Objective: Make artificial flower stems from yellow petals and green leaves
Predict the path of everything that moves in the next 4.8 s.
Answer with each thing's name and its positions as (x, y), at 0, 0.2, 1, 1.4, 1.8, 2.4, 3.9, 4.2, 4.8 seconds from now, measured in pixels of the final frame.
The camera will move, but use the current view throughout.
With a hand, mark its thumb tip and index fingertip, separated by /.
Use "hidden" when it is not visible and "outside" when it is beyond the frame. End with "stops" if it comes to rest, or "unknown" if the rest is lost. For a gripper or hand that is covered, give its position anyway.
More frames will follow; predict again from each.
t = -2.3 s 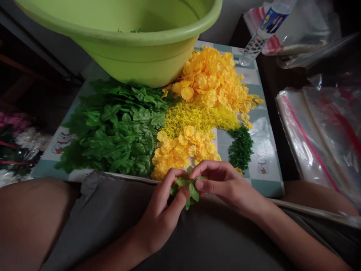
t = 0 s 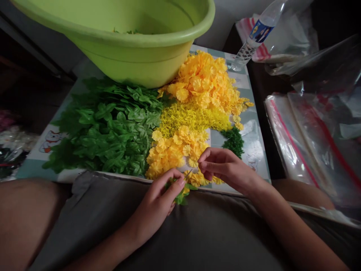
artificial flower stem with leaves and yellow blooms: (182, 193) (183, 194) (183, 198) (183, 199) (178, 203) (182, 194) stops
small green plastic calyx: hidden (199, 167) (195, 176) (188, 187) hidden hidden hidden hidden hidden
left hand: (186, 178)/(184, 186) (187, 180)/(186, 188) (189, 181)/(190, 191) (186, 181)/(188, 190) (181, 187)/(183, 190) (184, 177)/(185, 185) (187, 182)/(189, 193) (187, 182)/(189, 194) (186, 180)/(188, 191)
right hand: (200, 165)/(201, 164) (199, 167)/(199, 166) (198, 178)/(195, 173) (188, 192)/(190, 187) (180, 203)/(185, 197) (210, 152)/(206, 151) (205, 142)/(202, 144) (207, 143)/(203, 145) (197, 160)/(194, 162)

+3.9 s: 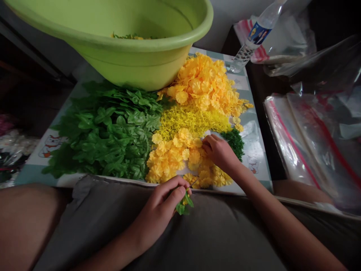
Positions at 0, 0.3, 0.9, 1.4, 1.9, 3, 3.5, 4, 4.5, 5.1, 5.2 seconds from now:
small yellow stamen: hidden hidden (195, 173) (191, 182) (189, 183) hidden hidden hidden hidden hidden hidden
yellow fabric petal: hidden hidden hidden hidden hidden hidden (200, 143) (200, 169) (198, 172) stops
left hand: (188, 186)/(190, 198) (188, 186)/(190, 199) (188, 185)/(190, 195) (187, 182)/(193, 193) (187, 183)/(196, 193) (183, 182)/(177, 197) (186, 184)/(181, 199) (191, 182)/(188, 195) (193, 181)/(190, 188) stops
right hand: (205, 145)/(202, 146) (207, 145)/(204, 147) (197, 164)/(195, 166) (197, 175)/(195, 176) (197, 176)/(195, 176) (201, 143)/(198, 144) (203, 143)/(204, 148) (201, 173)/(202, 170) (206, 177)/(202, 174) stops

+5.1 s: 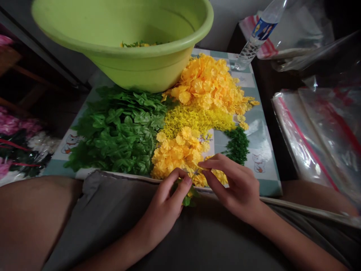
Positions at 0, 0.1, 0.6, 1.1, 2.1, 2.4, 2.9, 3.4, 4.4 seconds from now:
artificial flower stem with leaves and yellow blooms: (188, 196) (188, 197) (186, 196) (180, 191) (181, 195) (185, 199) (179, 190) (188, 197) (182, 190)
yellow fabric petal: (195, 166) (195, 167) (189, 177) (194, 189) (194, 193) (193, 188) (188, 187) (190, 189) (184, 180)
left hand: (192, 176)/(192, 182) (192, 176)/(192, 181) (187, 178)/(190, 181) (191, 186)/(193, 191) (187, 187)/(193, 190) (188, 180)/(193, 191) (195, 188)/(195, 178) (193, 183)/(199, 187) (184, 173)/(192, 173)
right hand: (206, 173)/(199, 169) (206, 173)/(199, 169) (201, 194)/(197, 197) (202, 187)/(196, 179) (199, 191)/(199, 188) (196, 192)/(194, 188) (188, 195)/(188, 185) (209, 148)/(209, 147) (195, 164)/(194, 160)

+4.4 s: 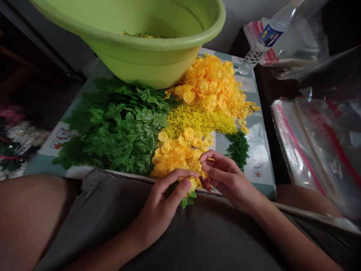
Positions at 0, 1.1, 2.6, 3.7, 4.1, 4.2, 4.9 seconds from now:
artificial flower stem with leaves and yellow blooms: (189, 194) (186, 195) (187, 194) (180, 193) (180, 200) (180, 202) (184, 212)
yellow fabric petal: (202, 170) (209, 173) (205, 173) (192, 188) (195, 197) (196, 198) (195, 209)
left hand: (191, 177)/(199, 177) (194, 181)/(197, 187) (195, 182)/(198, 186) (192, 190)/(194, 188) (190, 200)/(190, 187) (190, 202)/(190, 187) (207, 223)/(197, 199)
right hand: (202, 167)/(201, 163) (208, 172)/(207, 163) (211, 174)/(207, 173) (199, 193)/(197, 184) (204, 206)/(206, 201) (203, 207)/(205, 201) (202, 220)/(202, 211)

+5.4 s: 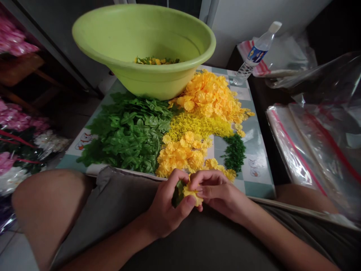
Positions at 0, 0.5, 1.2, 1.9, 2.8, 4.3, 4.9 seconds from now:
artificial flower stem with leaves and yellow blooms: (183, 193) (186, 181) (189, 187) (185, 193) (176, 185) (182, 192) (178, 188)
yellow fabric petal: (193, 196) (190, 179) (191, 181) (188, 189) hidden hidden hidden
green fabric leaf: hidden hidden hidden (165, 131) (188, 145) (193, 175) (193, 183)
left hand: (197, 198)/(191, 189) (193, 185)/(195, 171) (190, 178)/(195, 180) (189, 184)/(194, 188) (180, 172)/(183, 174) (188, 182)/(192, 189) (191, 184)/(192, 188)
right hand: (195, 193)/(193, 190) (195, 184)/(193, 168) (211, 145)/(206, 145) (167, 136)/(166, 130) (192, 146)/(191, 140) (204, 181)/(197, 183) (202, 179)/(195, 171)

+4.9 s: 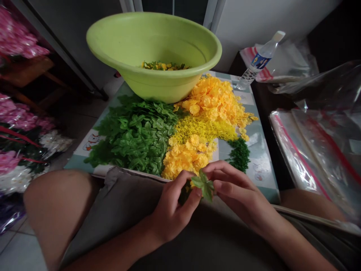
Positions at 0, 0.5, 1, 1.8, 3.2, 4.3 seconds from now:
artificial flower stem with leaves and yellow blooms: (189, 190) (193, 187) (196, 194) (193, 190) (194, 188) (196, 190)
green fabric leaf: (204, 185) (202, 185) (198, 193) hidden hidden hidden
left hand: (201, 186)/(202, 190) (199, 189)/(199, 177) (207, 200)/(214, 177) (203, 190)/(208, 182) (199, 178)/(201, 183) (201, 182)/(204, 188)
right hand: (213, 181)/(206, 173) (205, 190)/(203, 182) (203, 192)/(200, 184) (201, 193)/(200, 183) (206, 170)/(205, 171) (204, 183)/(202, 180)

